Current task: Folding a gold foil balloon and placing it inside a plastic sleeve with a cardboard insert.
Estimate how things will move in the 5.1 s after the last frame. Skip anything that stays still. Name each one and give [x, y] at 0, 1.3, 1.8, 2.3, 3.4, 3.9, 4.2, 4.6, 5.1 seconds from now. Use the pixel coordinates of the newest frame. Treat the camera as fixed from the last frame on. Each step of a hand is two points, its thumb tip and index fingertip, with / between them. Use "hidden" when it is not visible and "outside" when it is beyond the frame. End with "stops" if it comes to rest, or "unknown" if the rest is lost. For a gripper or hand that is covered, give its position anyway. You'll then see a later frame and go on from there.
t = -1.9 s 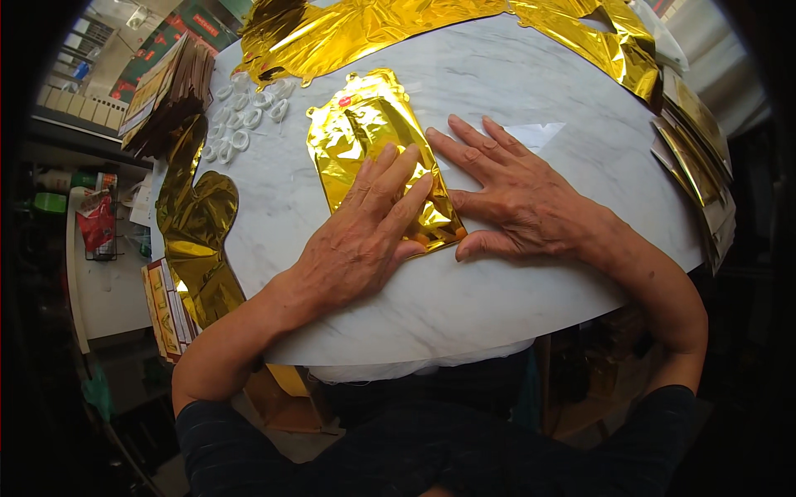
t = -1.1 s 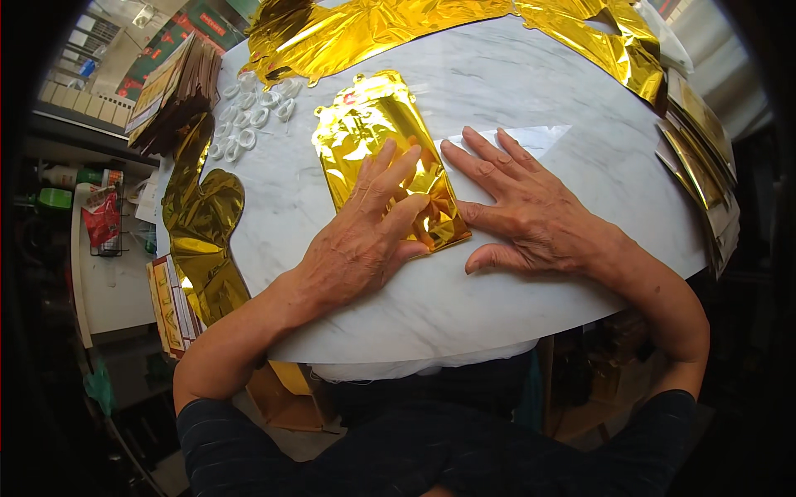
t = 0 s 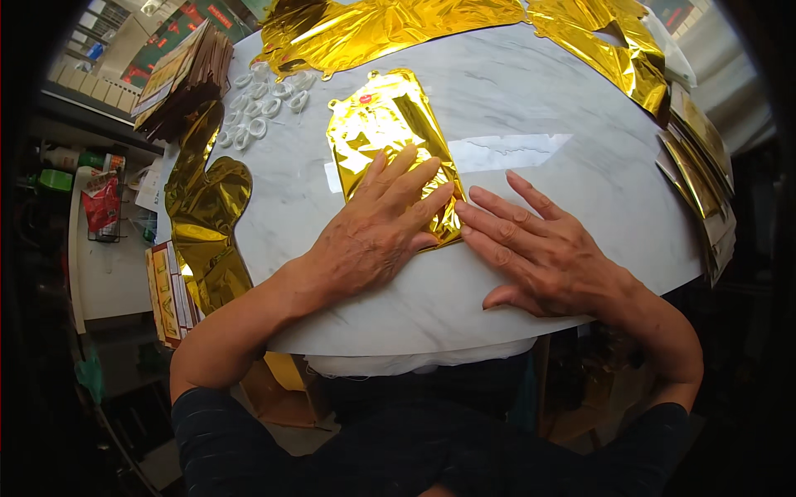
gold foil balloon: [393, 152] [393, 152] [393, 152] [401, 151] [405, 145] [407, 167] [401, 325] [409, 319] [407, 289]
left hand: [427, 242]/[454, 189] [438, 248]/[457, 189] [439, 239]/[455, 186] [449, 237]/[460, 187] [350, 134]/[341, 122] [293, 176]/[304, 166] [342, 334]/[353, 331] [361, 349]/[369, 345] [362, 325]/[342, 297]
right hand: [488, 295]/[478, 230] [459, 175]/[438, 122] [439, 99]/[452, 114] [427, 102]/[453, 114] [428, 107]/[446, 125] [503, 167]/[483, 166] [473, 322]/[461, 329] [473, 339]/[472, 340] [468, 308]/[483, 319]

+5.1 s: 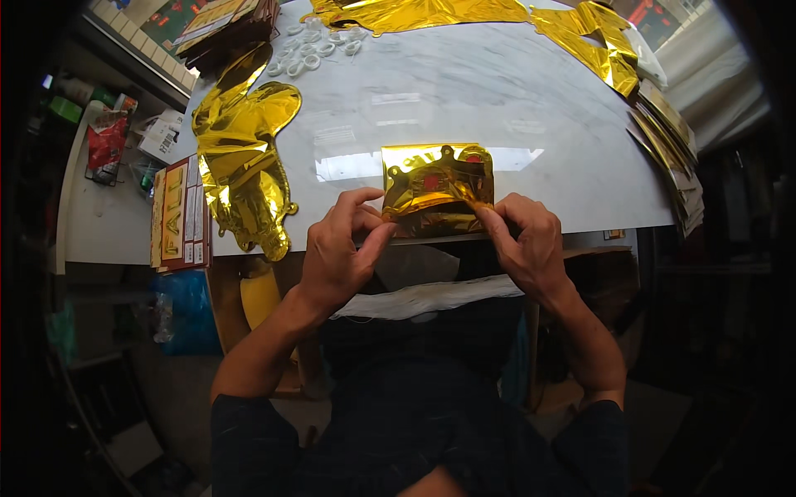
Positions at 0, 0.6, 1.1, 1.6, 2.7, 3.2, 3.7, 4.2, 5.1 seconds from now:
gold foil balloon: [437, 190] [435, 190] [436, 187] [432, 190] [433, 187] [437, 185] [435, 177] [463, 267] [456, 281]
left hand: [391, 228]/[378, 194] [388, 216]/[379, 184] [449, 301]/[459, 224] [442, 296]/[452, 223] [441, 285]/[452, 218] [442, 262]/[455, 219] [439, 235]/[449, 211] [443, 250]/[441, 256] [434, 281]/[432, 271]
right hand: [486, 213]/[498, 224] [479, 207]/[496, 220] [478, 208]/[496, 222] [473, 210]/[497, 224] [487, 257]/[485, 234] [488, 237]/[479, 225] [479, 219]/[474, 212] [569, 207]/[516, 177] [455, 285]/[452, 268]

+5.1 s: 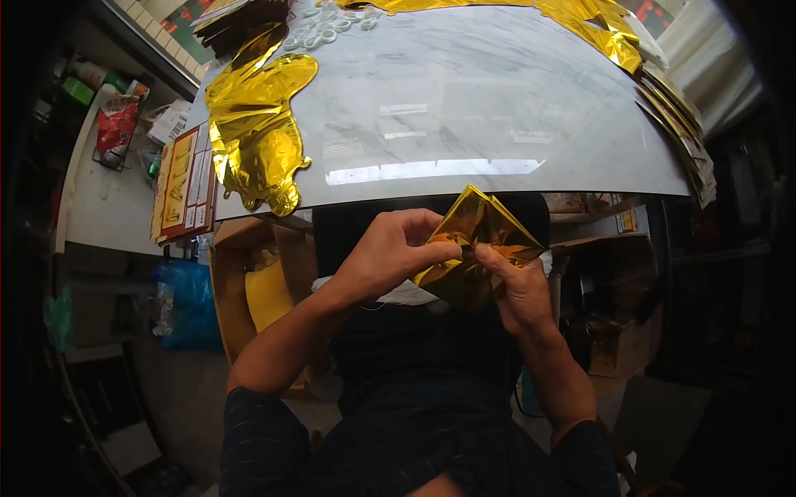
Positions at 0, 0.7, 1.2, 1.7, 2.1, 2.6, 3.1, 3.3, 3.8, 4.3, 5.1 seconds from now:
gold foil balloon: [479, 248] [441, 249] [435, 259] [507, 215] [579, 199] [567, 183] [566, 191] [568, 198] [603, 187] [540, 145] [453, 143]
cardboard insert: [184, 184] [190, 184] [197, 178] [187, 104] [436, 78] [452, 78] [452, 78] [452, 78] [452, 78] [457, 125] [451, 138]
left hand: [456, 243]/[453, 237] [177, 186]/[157, 191] [167, 189]/[161, 194] [132, 135]/[133, 122] [410, 125]/[419, 113] [366, 40]/[357, 33] [428, 94]/[438, 87] [415, 96]/[432, 88] [526, 196]/[529, 128] [435, 231]/[465, 210] [393, 126]/[386, 137]
right hand: [479, 251]/[473, 234] [450, 257]/[451, 237] [441, 269]/[441, 251] [519, 223]/[523, 197] [592, 208]/[598, 183] [579, 190]/[583, 168] [576, 200]/[579, 177] [578, 205]/[582, 184] [616, 200]/[621, 180] [545, 135]/[538, 130] [451, 130]/[444, 124]

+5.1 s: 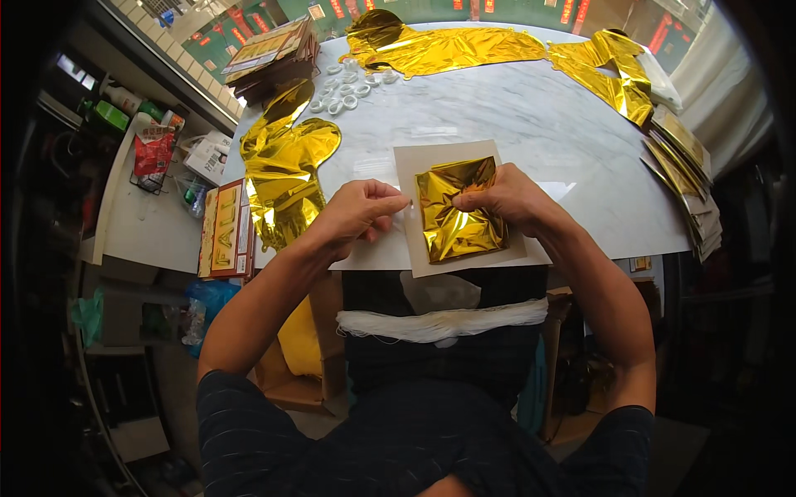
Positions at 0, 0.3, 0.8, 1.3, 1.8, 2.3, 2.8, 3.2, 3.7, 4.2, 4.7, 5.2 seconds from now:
gold foil balloon: [460, 209] [460, 207] [461, 203] [489, 224] [554, 290] [579, 296] [615, 322] [622, 318] [607, 313] [598, 306] [579, 311] [583, 304]
cardboard insert: [458, 206] [456, 204] [457, 200] [483, 218] [560, 279] [589, 290] [634, 317] [639, 309] [631, 291] [621, 282] [602, 292] [602, 289]
bunch of clear plastic sleeves: hidden hidden hidden hidden hidden hidden hidden hidden hidden [663, 90] [664, 76] [659, 22]
left hand: [406, 200]/[401, 205] [424, 201]/[406, 191] [442, 199]/[438, 187] [469, 217]/[464, 192] [546, 278]/[544, 239] [556, 295]/[561, 253] [621, 220]/[622, 207] [632, 168]/[637, 153] [653, 103]/[652, 88] [651, 84]/[647, 82] [653, 73]/[651, 73] outside/[649, 0]
right hand: [456, 203]/[452, 193] [456, 202]/[454, 190] [459, 196]/[457, 191] [529, 230]/[555, 196] [559, 305]/[557, 286] [579, 308]/[584, 292] [612, 339]/[618, 339] [619, 334]/[632, 318] [611, 320]/[620, 302] [600, 311]/[608, 296] [585, 319]/[594, 297] [583, 313]/[593, 292]

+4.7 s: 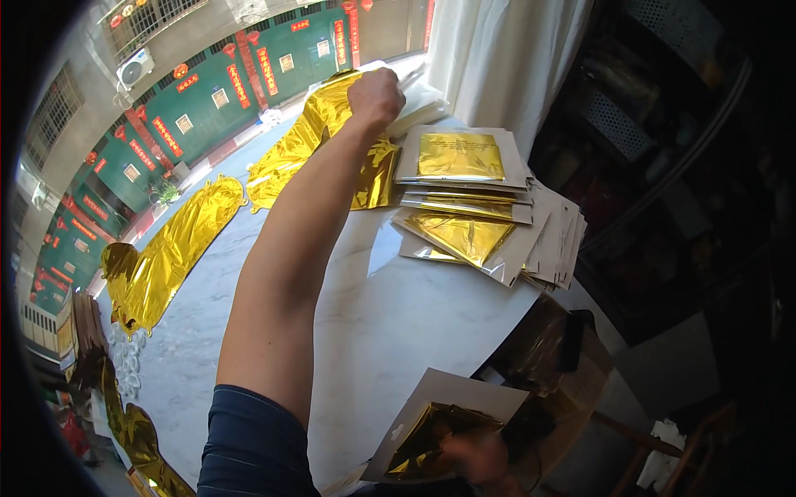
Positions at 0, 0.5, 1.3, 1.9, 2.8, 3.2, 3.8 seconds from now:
gold foil balloon: [442, 440] [440, 433] [480, 428] [485, 431] [472, 441] [476, 437] [484, 424]
cardboard insert: [445, 426] [442, 422] [480, 419] [484, 420] [471, 427] [475, 425] [484, 416]
bunch of clear plastic sleeves: [410, 80] [366, 20] [298, 344] [313, 398] [313, 398] [313, 398] [389, 364]
left hand: [393, 90]/[392, 90] outside/[342, 3] [242, 335]/[246, 340] [289, 414]/[271, 385] [287, 398]/[294, 384] [248, 369]/[228, 344] [305, 354]/[293, 338]
right hand: [451, 446]/[453, 410] [444, 444]/[446, 410] [486, 447]/[485, 423] [486, 448]/[501, 407] [475, 455]/[482, 427] [478, 454]/[483, 428] [486, 442]/[487, 421]

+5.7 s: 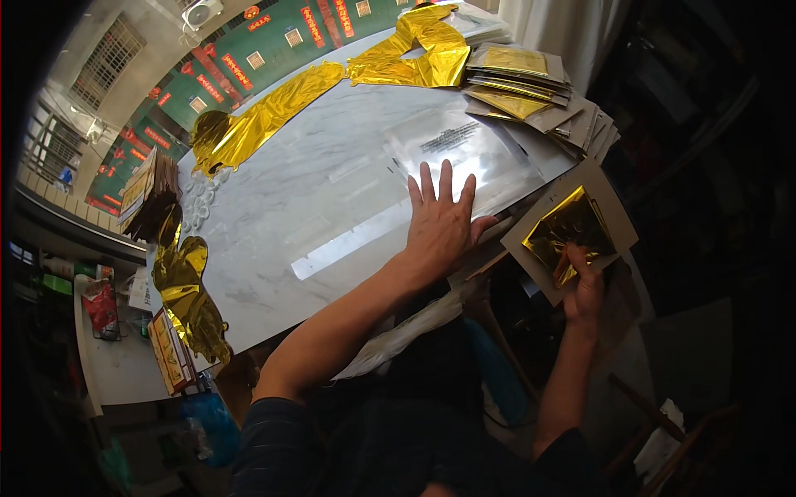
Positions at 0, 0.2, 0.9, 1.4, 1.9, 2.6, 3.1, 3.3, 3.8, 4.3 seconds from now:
gold foil balloon: [568, 235] [570, 246] [561, 259] [552, 268] [454, 266] [437, 294] [442, 295] [440, 295] [444, 305] [437, 304]
cardboard insert: [570, 231] [572, 241] [563, 253] [553, 265] [462, 257] [439, 289] [448, 286] [448, 287] [450, 297] [443, 296]
single clear plastic sleeve: hidden hidden [463, 152] [397, 178] [323, 254] [339, 225] [342, 243] [339, 240] [337, 241] [344, 247]
left hand: [487, 216]/[468, 174] [481, 191]/[464, 174] [476, 168]/[469, 169] [378, 164]/[382, 160] [361, 251]/[354, 250] [376, 249]/[369, 252] [378, 276]/[376, 260] [388, 282]/[384, 265] [364, 285]/[371, 266] [378, 289]/[380, 271]
right hand: [573, 248]/[573, 248] [575, 260]/[574, 259] [567, 272]/[566, 273] [556, 284]/[556, 282] [462, 283]/[478, 265] [440, 308]/[449, 291] [446, 308]/[454, 294] [443, 310]/[451, 297] [451, 319]/[459, 304] [438, 319]/[447, 305]

